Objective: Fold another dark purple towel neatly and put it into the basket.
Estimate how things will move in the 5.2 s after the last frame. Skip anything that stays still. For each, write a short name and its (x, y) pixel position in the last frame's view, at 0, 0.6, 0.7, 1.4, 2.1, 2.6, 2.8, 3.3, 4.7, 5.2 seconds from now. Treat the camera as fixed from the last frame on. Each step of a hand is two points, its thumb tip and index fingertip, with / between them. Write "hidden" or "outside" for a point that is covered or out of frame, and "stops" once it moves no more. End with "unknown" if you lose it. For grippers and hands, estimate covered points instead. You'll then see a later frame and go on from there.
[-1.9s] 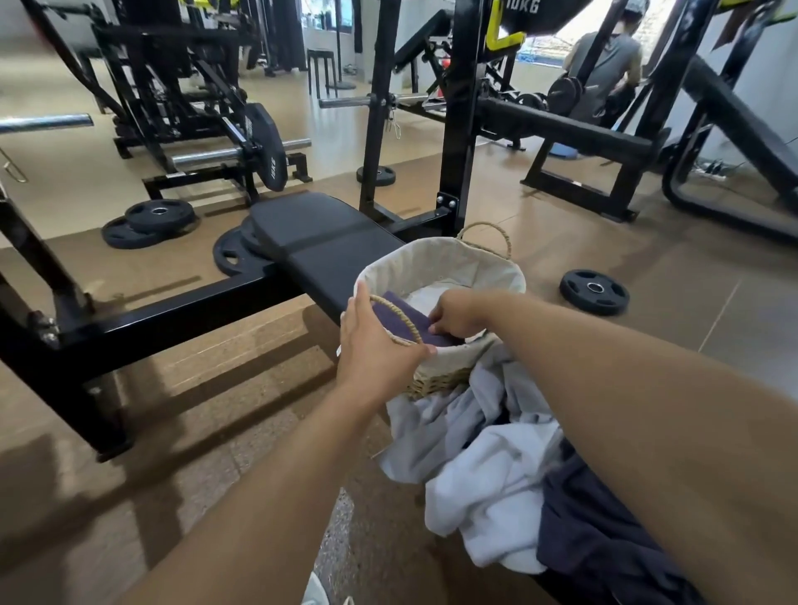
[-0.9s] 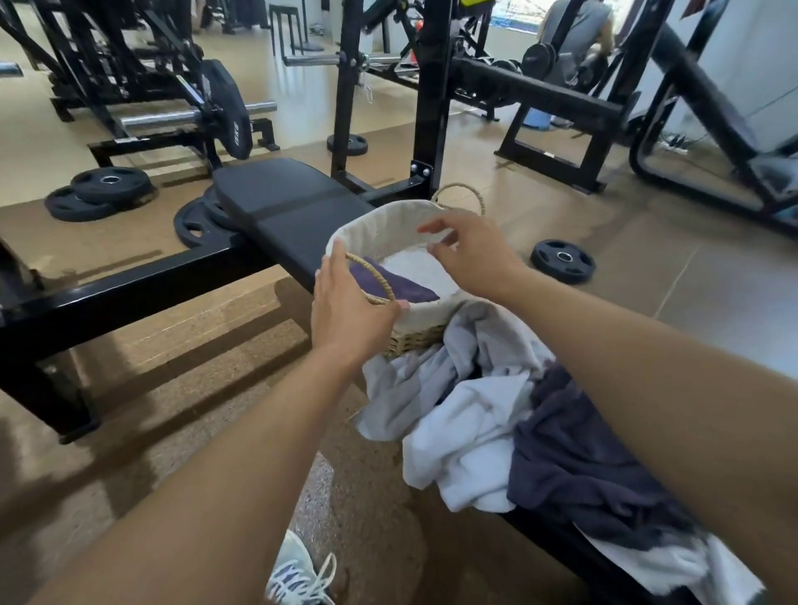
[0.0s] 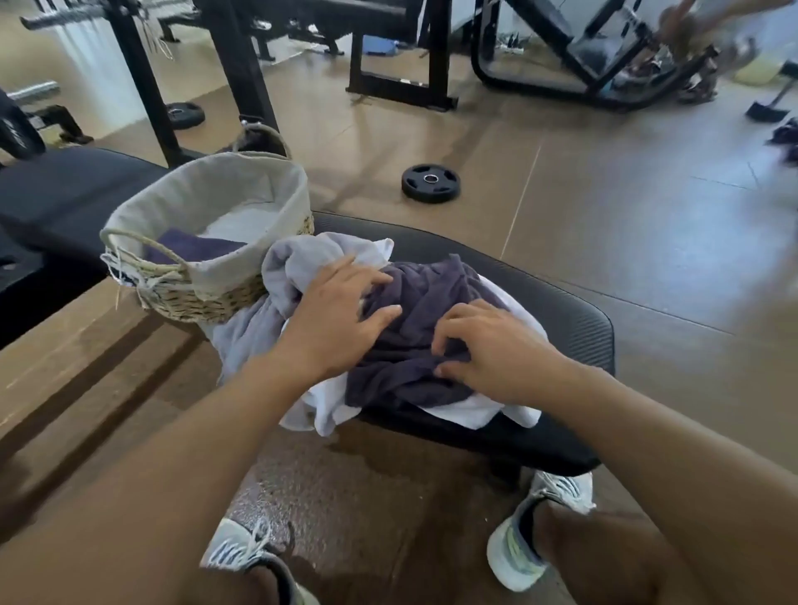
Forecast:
dark purple towel: (418, 327) (416, 297) (435, 300) (404, 370) (414, 352) (420, 354) (417, 350) (416, 368) (425, 371) (421, 383)
left hand: (396, 306)/(387, 277) (339, 258)/(353, 234) (351, 246)/(358, 221) (321, 254)/(299, 302) (331, 301)/(302, 269) (328, 308)/(317, 284) (294, 299)/(294, 280) (353, 257)/(345, 276) (375, 270)/(363, 279) (403, 312)/(407, 297)
right hand: (429, 372)/(432, 352) (444, 298)/(445, 270) (463, 285)/(461, 256) (421, 293)/(442, 270) (484, 229)/(488, 229) (474, 259)/(489, 266) (496, 240)/(507, 252) (425, 283)/(432, 253) (427, 289)/(428, 285) (423, 323)/(429, 288)

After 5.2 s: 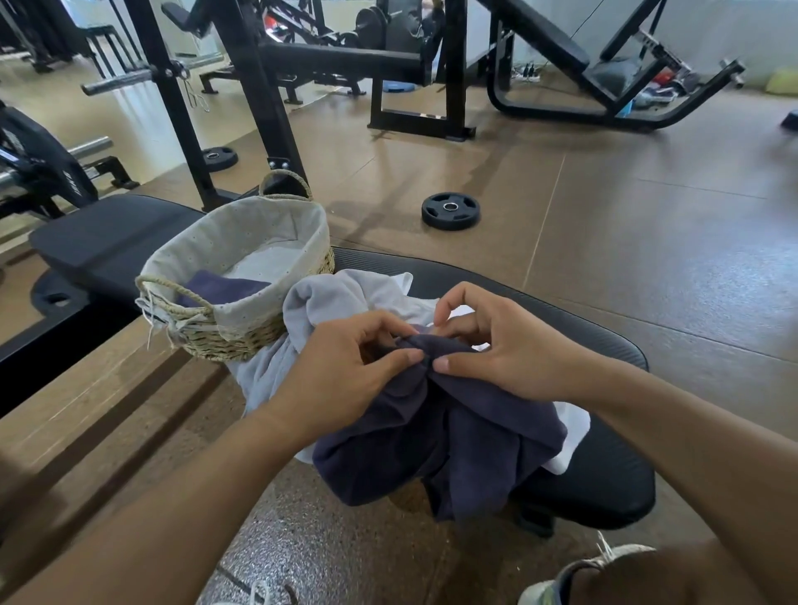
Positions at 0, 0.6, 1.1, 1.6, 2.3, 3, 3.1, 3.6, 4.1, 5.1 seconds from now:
dark purple towel: (436, 427) (405, 404) (417, 420) (428, 428) (426, 433) (411, 429) (406, 425) (374, 413) (394, 392) (355, 459)
left hand: (416, 353)/(419, 338) (361, 313)/(353, 304) (408, 345)/(412, 310) (417, 334)/(423, 314) (426, 351)/(429, 305) (412, 351)/(425, 322) (384, 332)/(395, 306) (276, 295)/(279, 290) (269, 304)/(271, 294) (190, 309)/(197, 307)
right hand: (436, 364)/(442, 328) (470, 360)/(455, 355) (437, 346)/(463, 344) (426, 336)/(436, 346) (431, 330)/(439, 336) (428, 364)/(454, 354) (426, 386)/(453, 368) (425, 459)/(452, 423) (506, 359)/(543, 349) (456, 342)/(489, 333)

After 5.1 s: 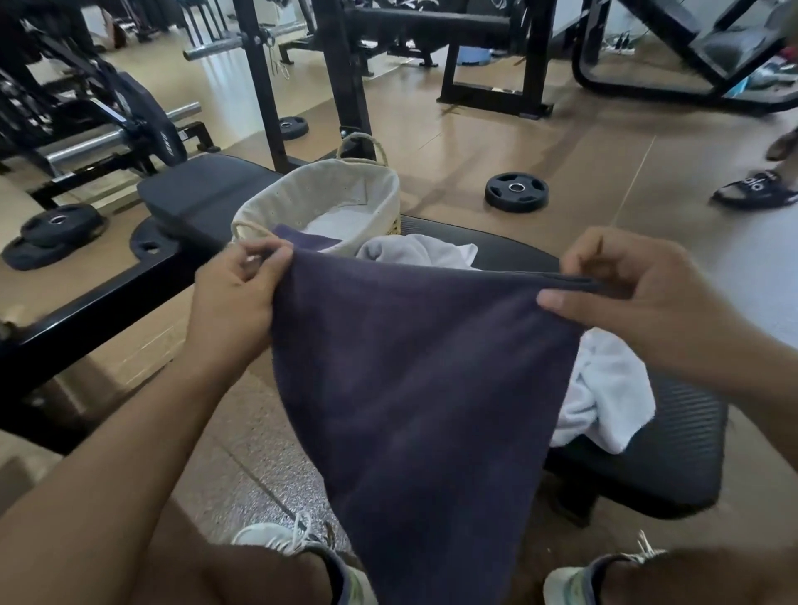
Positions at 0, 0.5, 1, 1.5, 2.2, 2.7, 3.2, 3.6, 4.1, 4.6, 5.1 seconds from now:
dark purple towel: (424, 399) (513, 391) (624, 410) (581, 374) (565, 359) (539, 391) (591, 392) (612, 395) (599, 375) (574, 342) (572, 361)
left hand: (286, 249)/(291, 248) (390, 305)/(384, 305) (439, 310)/(440, 303) (449, 248)/(441, 268) (461, 240)/(464, 242) (514, 281)/(511, 279) (518, 349)/(503, 341) (560, 396)/(520, 396) (497, 352)/(472, 336) (460, 295)/(432, 285) (488, 298)/(479, 273)
right hand: (540, 298)/(575, 292) (642, 333)/(644, 326) outside (743, 234)/(772, 244) (680, 244)/(702, 227) (508, 333)/(538, 255) (607, 274)/(624, 269) (624, 270)/(637, 267) (675, 256)/(701, 256) (719, 240)/(744, 240) (638, 281)/(657, 284)

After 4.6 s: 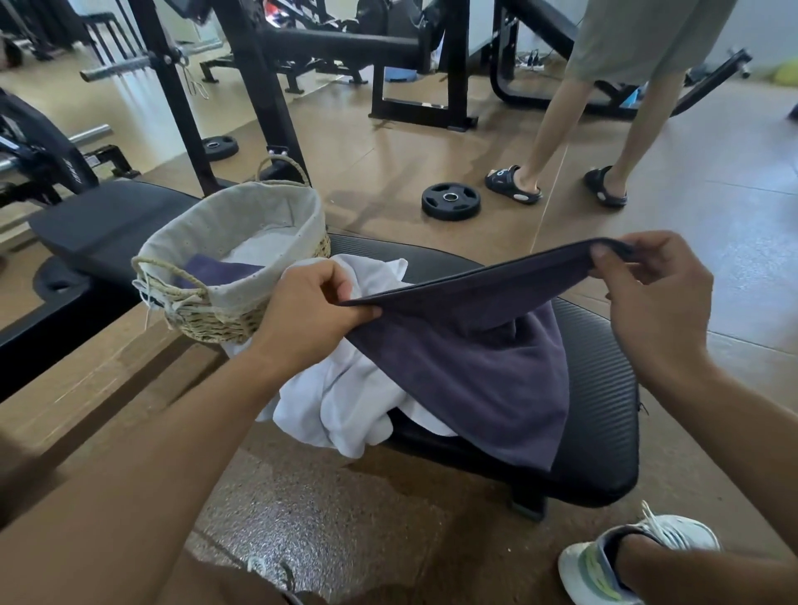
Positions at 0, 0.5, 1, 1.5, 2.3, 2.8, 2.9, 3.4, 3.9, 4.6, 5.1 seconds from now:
dark purple towel: (486, 349) (488, 368) (497, 406) (490, 410) (476, 335) (481, 365) (477, 388) (501, 412) (465, 386) (462, 379) (459, 396)
left hand: (378, 314)/(345, 308) (403, 315)/(390, 292) (443, 334)/(438, 316) (431, 328)/(433, 311) (321, 272)/(305, 266) (296, 297)/(311, 277) (297, 332)/(332, 311) (510, 378)/(499, 349) (402, 307)/(414, 311) (382, 312)/(387, 314) (412, 320)/(424, 304)
right hand: (598, 242)/(616, 241) (539, 284)/(555, 286) (462, 338)/(459, 320) (461, 338)/(456, 330) (571, 264)/(576, 246) (568, 303)/(582, 294) (544, 320)/(557, 309) (486, 356)/(500, 341) (526, 353)/(552, 350) (531, 319)/(570, 331) (493, 353)/(471, 336)

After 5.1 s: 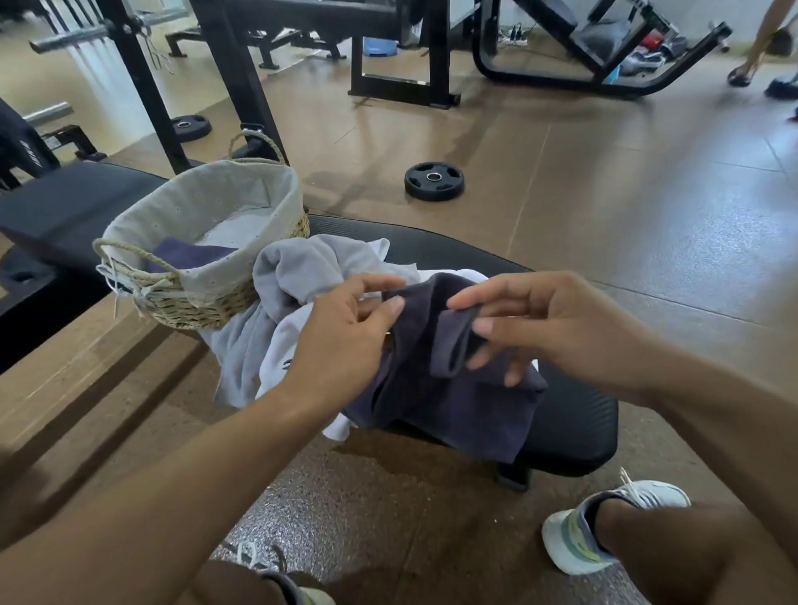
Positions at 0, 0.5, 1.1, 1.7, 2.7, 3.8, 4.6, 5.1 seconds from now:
dark purple towel: (443, 374) (470, 385) (477, 390) (455, 365) (401, 412) (437, 408) (493, 360) (481, 368)
left hand: (394, 300)/(406, 283) (431, 320)/(450, 313) (468, 332)/(445, 316) (427, 292)/(403, 292) (379, 289)/(393, 279) (448, 342)/(443, 330) (415, 381)/(398, 372) (362, 317)/(360, 310)
right hand: (476, 331)/(454, 314) (451, 323)/(492, 323) (465, 317)/(497, 319) (491, 320)/(508, 318) (479, 336)/(501, 334) (451, 323)/(484, 334) (566, 231)/(569, 245) (568, 304)/(576, 310)

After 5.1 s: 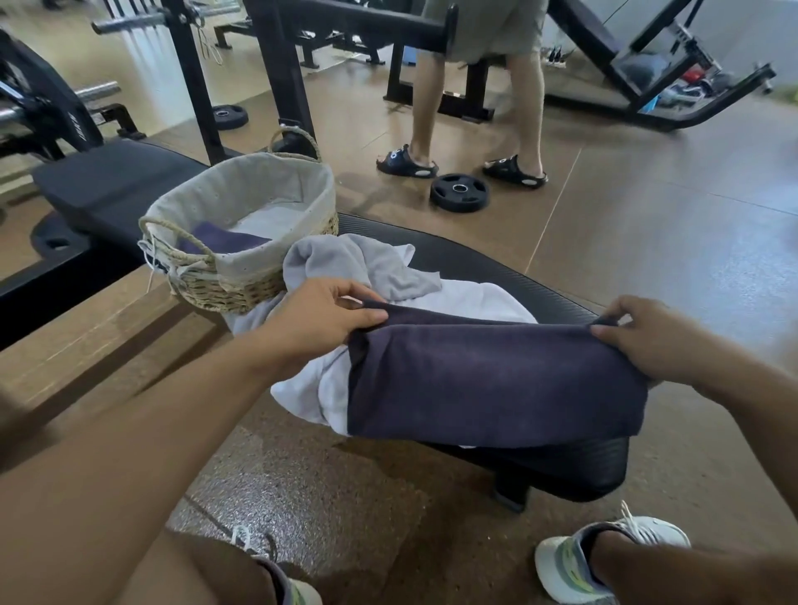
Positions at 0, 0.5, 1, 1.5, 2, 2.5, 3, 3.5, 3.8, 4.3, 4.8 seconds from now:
dark purple towel: (496, 380) (467, 395) (459, 401) (460, 398) (463, 398) (464, 401) (460, 405) (456, 407) (456, 409) (458, 410) (457, 400)
left hand: (385, 318)/(384, 311) (403, 317)/(405, 305) (401, 349)/(380, 358) (397, 360)/(383, 344) (383, 341)/(402, 331) (391, 335)/(372, 374) (407, 360)/(400, 368) (406, 365)/(378, 340) (407, 370)/(389, 338) (400, 337)/(392, 323) (393, 333)/(381, 301)
right hand: (589, 327)/(596, 335) (426, 357)/(417, 330) (425, 349)/(418, 342) (432, 338)/(438, 334) (428, 346)/(438, 338) (430, 352)/(439, 341) (421, 362)/(429, 355) (420, 359)/(421, 352) (415, 360)/(419, 352) (420, 359)/(420, 350) (425, 350)/(419, 328)

